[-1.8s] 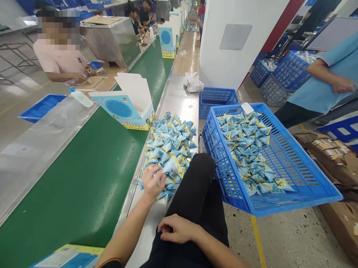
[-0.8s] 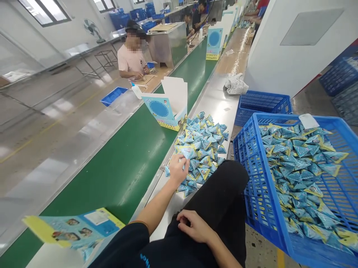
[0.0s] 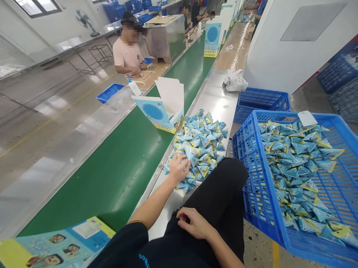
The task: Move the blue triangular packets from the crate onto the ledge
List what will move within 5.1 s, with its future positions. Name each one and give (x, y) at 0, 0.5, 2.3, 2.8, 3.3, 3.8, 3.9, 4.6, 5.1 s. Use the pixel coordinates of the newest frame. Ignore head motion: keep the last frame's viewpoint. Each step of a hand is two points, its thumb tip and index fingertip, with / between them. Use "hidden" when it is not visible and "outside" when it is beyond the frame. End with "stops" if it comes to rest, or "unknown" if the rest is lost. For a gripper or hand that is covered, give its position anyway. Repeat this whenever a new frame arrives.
first handful of blue triangular packets: (185, 154) (188, 157) hidden (158, 137) stops
second handful of blue triangular packets: hidden hidden hidden hidden hidden (175, 161) (174, 161) (162, 157) (173, 156)

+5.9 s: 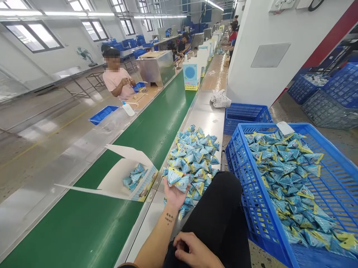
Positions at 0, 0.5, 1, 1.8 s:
second handful of blue triangular packets: (178, 179) (183, 188) (202, 203) (202, 201)
blue plastic crate of packets: (291, 192) (312, 189) (307, 186) (311, 179)
left hand: (166, 175)/(178, 175) (176, 183)/(185, 179) (195, 198)/(205, 195) (198, 196)/(207, 194)
right hand: (176, 257)/(173, 251) (272, 231)/(273, 230) (283, 232)/(289, 246) (286, 224)/(293, 234)

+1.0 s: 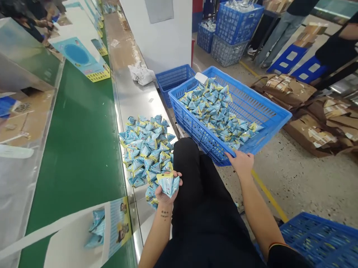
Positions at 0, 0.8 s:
right hand: (227, 152)/(232, 156) (226, 146)/(231, 148)

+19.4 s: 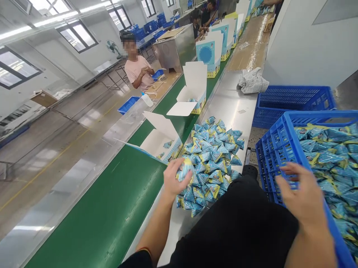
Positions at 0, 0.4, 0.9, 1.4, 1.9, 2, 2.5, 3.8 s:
second handful of blue triangular packets: (185, 170) (159, 147) (146, 150) (142, 171) stops
blue triangular packet: hidden hidden hidden hidden (182, 197) (182, 197) (182, 197) (183, 180)
left hand: (189, 171)/(185, 161) (172, 143)/(166, 137) (159, 146)/(147, 142) (190, 193)/(184, 182) (189, 202)/(187, 190) (188, 201)/(186, 191) (188, 194)/(184, 186) (191, 182)/(187, 179)
right hand: (270, 178)/(270, 170) (264, 192)/(261, 188) stops

